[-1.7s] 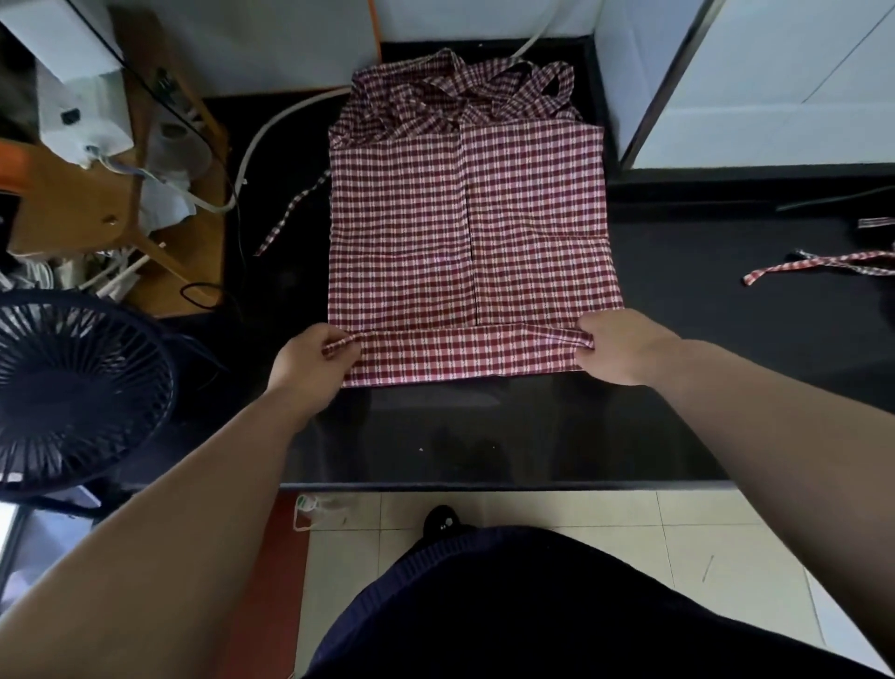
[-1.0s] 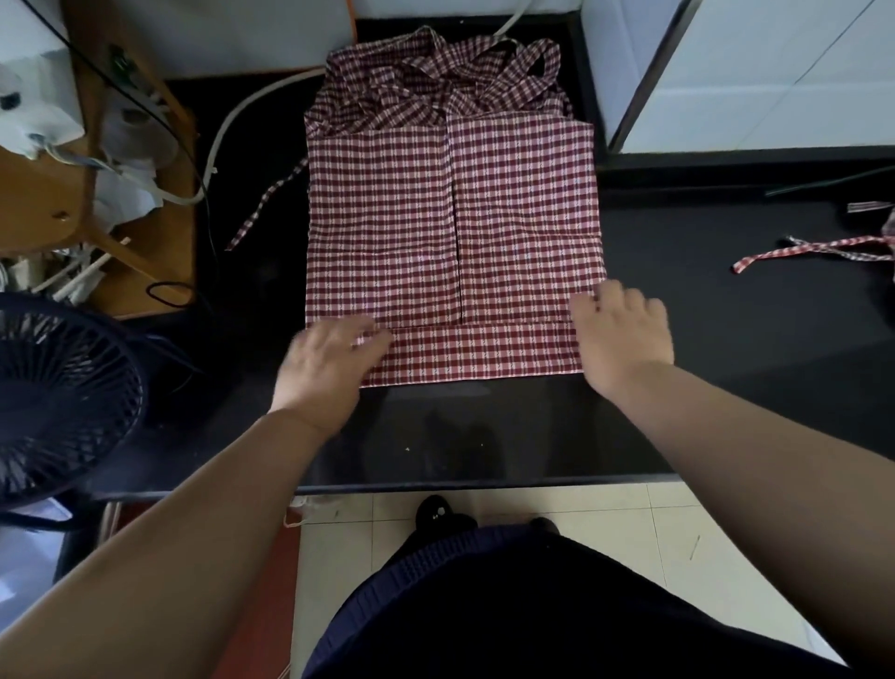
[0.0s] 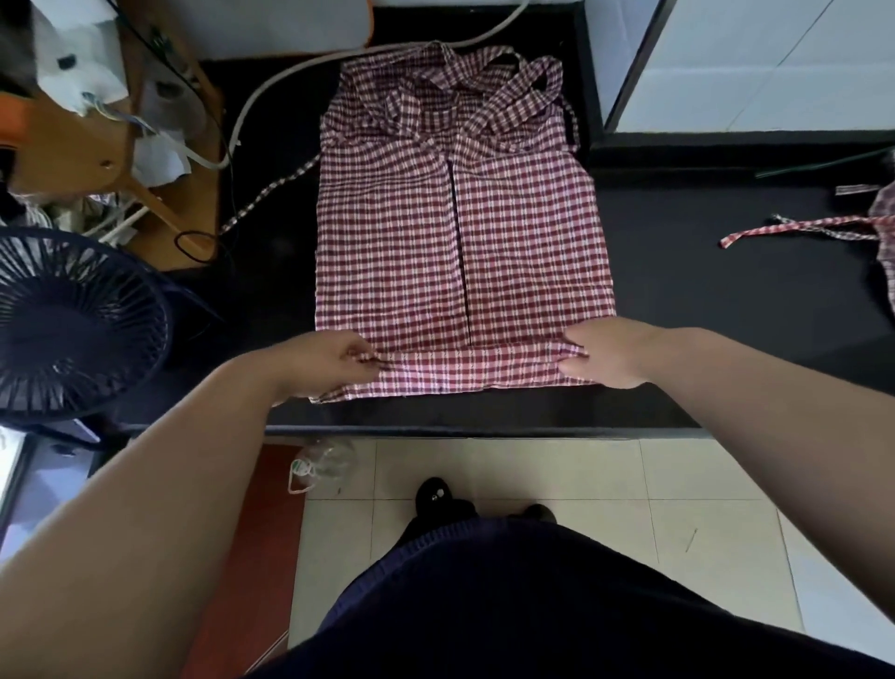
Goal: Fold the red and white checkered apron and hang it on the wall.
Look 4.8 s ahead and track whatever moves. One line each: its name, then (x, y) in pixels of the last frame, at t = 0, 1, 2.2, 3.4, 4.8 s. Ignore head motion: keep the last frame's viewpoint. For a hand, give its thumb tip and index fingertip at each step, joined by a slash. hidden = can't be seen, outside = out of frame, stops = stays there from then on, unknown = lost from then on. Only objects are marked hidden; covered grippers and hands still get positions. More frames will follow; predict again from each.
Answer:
red and white checkered apron: (459, 231) (454, 224) (456, 222) (457, 248) (466, 286)
left hand: (383, 371)/(378, 360) (417, 389)/(391, 343) (346, 323)/(318, 322) (367, 332)/(359, 318) (414, 284)/(406, 277)
right hand: (557, 356)/(574, 357) (539, 376)/(549, 332) (588, 310)/(591, 289) (563, 314)/(557, 288) (518, 210)/(521, 209)

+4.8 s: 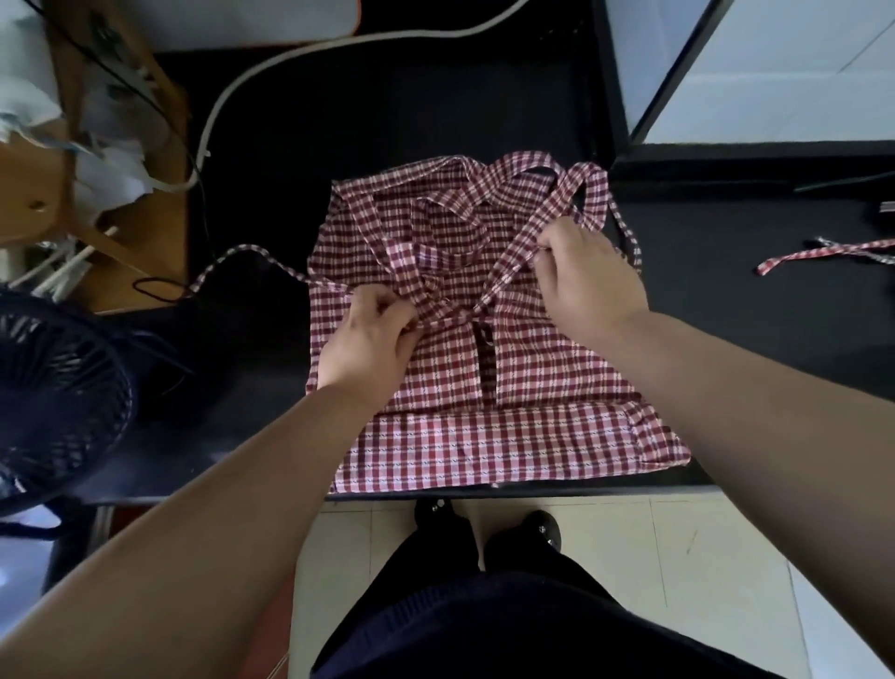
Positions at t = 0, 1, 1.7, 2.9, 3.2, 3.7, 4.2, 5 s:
red and white checkered apron: (478, 329) (481, 334) (482, 332) (471, 296) (475, 286) (464, 281) (468, 276) (470, 288)
left hand: (417, 326)/(408, 315) (313, 345)/(303, 291) (403, 235)/(405, 246) (406, 135)/(409, 167) (437, 104)/(422, 109) (361, 80)/(282, 14) (363, 117)/(375, 120) (373, 209)/(366, 185)
right hand: (540, 246)/(541, 241) (625, 335)/(620, 287) (554, 231)/(559, 234) (477, 103)/(497, 136) (477, 123)/(475, 128) (531, 98)/(531, 102) (497, 47)/(493, 80) (509, 182)/(513, 174)

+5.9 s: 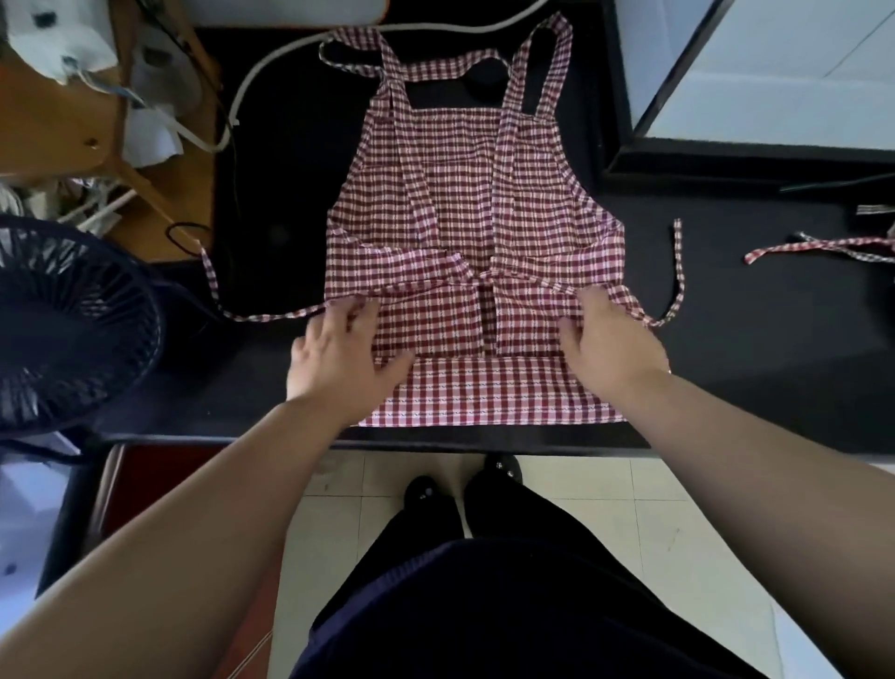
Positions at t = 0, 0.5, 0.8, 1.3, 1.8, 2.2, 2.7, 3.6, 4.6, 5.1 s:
red and white checkered apron: (478, 266) (483, 263) (479, 255) (480, 259) (489, 262) (482, 262) (488, 269) (473, 234) stops
left hand: (407, 344)/(373, 297) (361, 325)/(353, 287) (518, 299)/(522, 263) (568, 350)/(560, 292) (411, 328)/(398, 292) (348, 311)/(328, 304) (439, 384)/(431, 342) (375, 304)/(376, 283) (418, 305)/(388, 290) (466, 320)/(439, 247)
right hand: (563, 314)/(574, 303) (628, 299)/(637, 263) (602, 250)/(591, 234) (640, 220)/(632, 197) (575, 304)/(560, 294) (631, 302)/(620, 287) (522, 413)/(527, 348) (538, 293)/(544, 285) (561, 275)/(568, 270) (508, 303)/(536, 239)

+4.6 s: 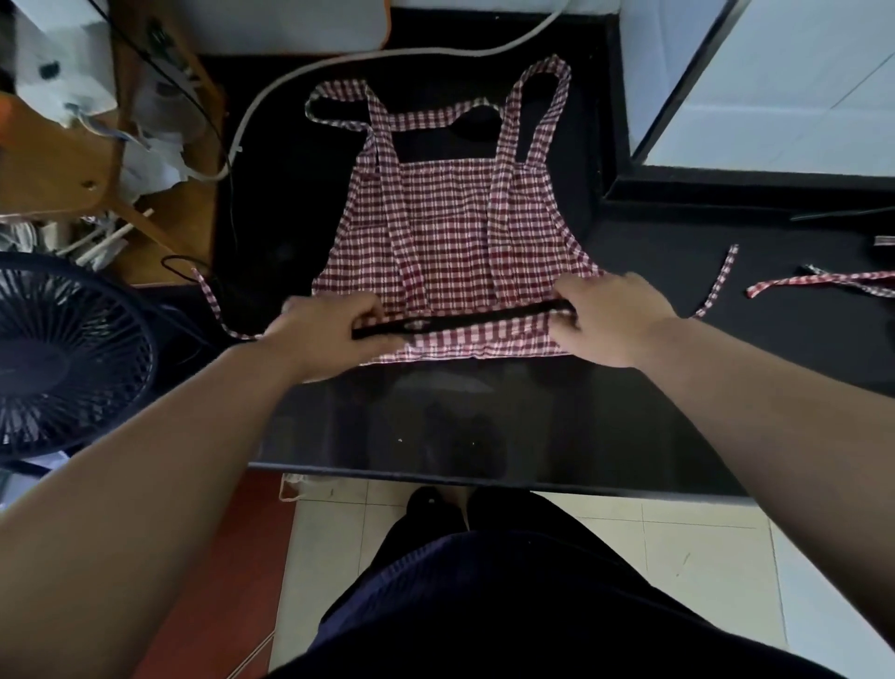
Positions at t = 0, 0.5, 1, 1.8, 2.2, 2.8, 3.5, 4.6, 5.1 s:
red and white checkered apron: (459, 266) (458, 260) (462, 262) (473, 320) (469, 326) (458, 326) (479, 327) (468, 322) (466, 322)
left hand: (401, 336)/(375, 318) (451, 350)/(428, 275) (403, 304)/(409, 294) (419, 345)/(434, 316) (456, 352)/(453, 292) (371, 330)/(292, 350) (403, 334)/(421, 274) (404, 324)/(425, 264) (421, 353)/(441, 293)
right hand: (547, 308)/(555, 302) (494, 334)/(527, 267) (527, 307)/(531, 303) (518, 346)/(531, 342) (496, 334)/(512, 290) (483, 350)/(458, 297) (485, 349)/(471, 307) (530, 365)/(505, 300) (471, 323)/(486, 347)

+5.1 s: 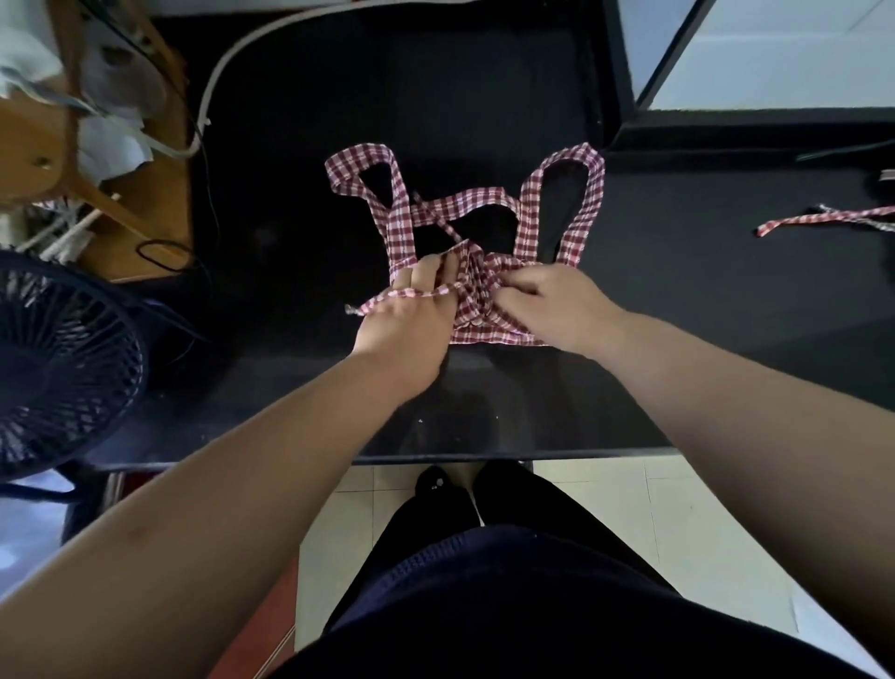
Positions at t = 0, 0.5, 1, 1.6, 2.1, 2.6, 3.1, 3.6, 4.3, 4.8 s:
red and white checkered apron: (478, 291) (488, 293) (481, 292) (477, 297) (478, 291) (479, 281) (482, 273) (481, 270) (485, 248) (496, 231)
left hand: (433, 329)/(447, 263) (467, 263)/(483, 274) (488, 268)/(495, 287) (469, 272)/(489, 271) (463, 265)/(477, 261) (446, 255)/(461, 255) (397, 245)/(402, 256) (408, 250)/(405, 262) (391, 234)/(396, 251) (436, 211)/(428, 221)
right hand: (486, 290)/(502, 316) (513, 250)/(499, 263) (465, 296)/(493, 327) (457, 268)/(485, 309) (470, 276)/(487, 288) (519, 257)/(516, 239) (570, 271)/(559, 266) (572, 278)/(562, 279) (540, 259)/(560, 278) (546, 212)/(554, 254)

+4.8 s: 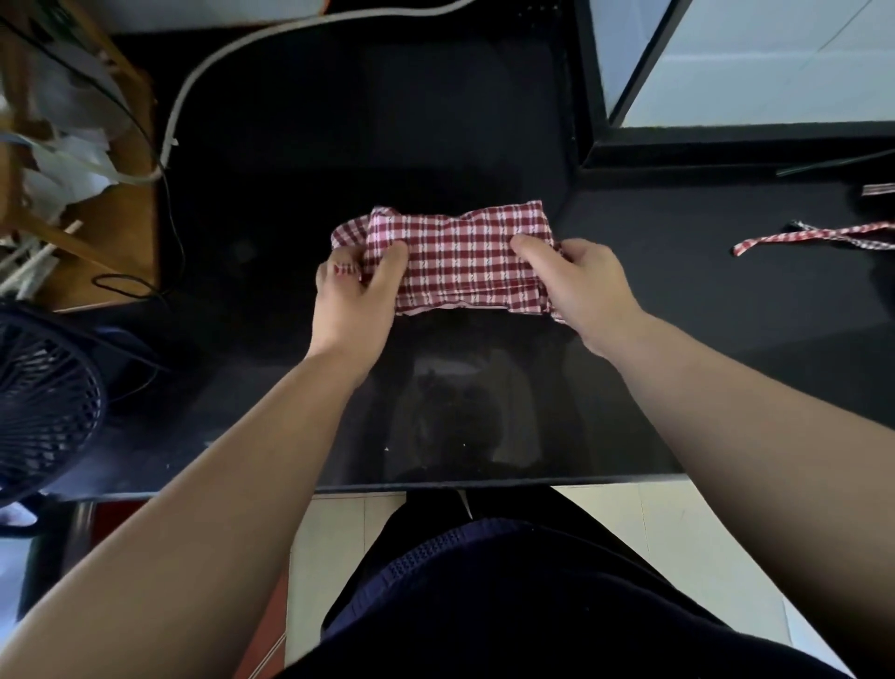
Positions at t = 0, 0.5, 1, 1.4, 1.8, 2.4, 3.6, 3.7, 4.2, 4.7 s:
red and white checkered apron: (459, 259) (455, 266) (455, 276) (448, 265) (457, 260) (469, 290) (501, 320) stops
left hand: (396, 240)/(391, 248) (415, 244)/(373, 252) (427, 255)/(379, 254) (443, 282)/(384, 246) (429, 242)/(429, 265) (424, 269)/(425, 259) (469, 289)/(492, 264) (475, 286)/(499, 263) (478, 283)/(494, 272) (485, 277)/(495, 258)
right hand: (509, 240)/(520, 280) (502, 257)/(558, 286) (474, 271)/(512, 293) (468, 266)/(506, 276) (470, 233)/(487, 266) (518, 246)/(512, 255) (491, 282)/(511, 277) (491, 279)/(511, 271) (492, 269)/(498, 270) (496, 277)/(508, 280)

